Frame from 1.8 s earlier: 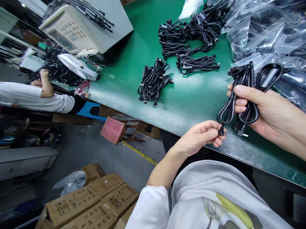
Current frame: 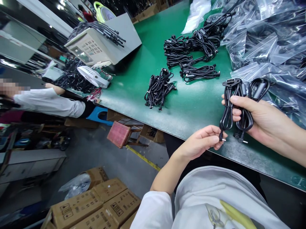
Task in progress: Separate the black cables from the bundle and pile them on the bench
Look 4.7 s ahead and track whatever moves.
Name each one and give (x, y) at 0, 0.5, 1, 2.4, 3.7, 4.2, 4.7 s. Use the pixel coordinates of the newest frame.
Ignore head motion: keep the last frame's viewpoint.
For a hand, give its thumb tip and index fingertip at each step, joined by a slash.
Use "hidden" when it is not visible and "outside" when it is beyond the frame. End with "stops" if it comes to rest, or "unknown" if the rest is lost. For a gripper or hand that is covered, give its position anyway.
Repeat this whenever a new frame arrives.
bundle of coiled black cables: (243, 104) (244, 103) (233, 109) (229, 124) (228, 123) (241, 104) (248, 98)
single coiled black cable: hidden hidden hidden (210, 122) (208, 132) (222, 110) (228, 103)
left hand: (222, 138)/(222, 136) (223, 141)/(219, 136) (190, 111)/(189, 107) (207, 122)/(206, 117) (201, 117)/(201, 112) (215, 128)/(213, 120) (220, 134)/(220, 131)
right hand: (227, 97)/(224, 101) (228, 98)/(223, 101) (221, 114)/(217, 107) (214, 129)/(211, 122) (212, 129)/(215, 127) (216, 113)/(221, 108) (222, 103)/(228, 101)

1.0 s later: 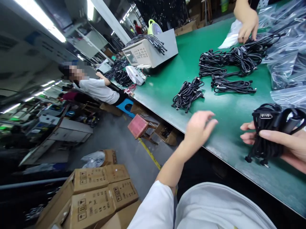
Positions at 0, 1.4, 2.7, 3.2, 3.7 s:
bundle of coiled black cables: (272, 129) (265, 144) (262, 143) (284, 127) (295, 122)
single coiled black cable: hidden (242, 136) (238, 146) (258, 127) (267, 122)
left hand: (219, 121)/(217, 117) (240, 135)/(236, 131) (233, 129)/(231, 125) (247, 144)/(243, 135) (252, 151)/(249, 149)
right hand: (256, 131)/(250, 124) (245, 144)/(241, 137) (241, 143)/(244, 144) (251, 129)/(255, 125) (260, 121)/(266, 120)

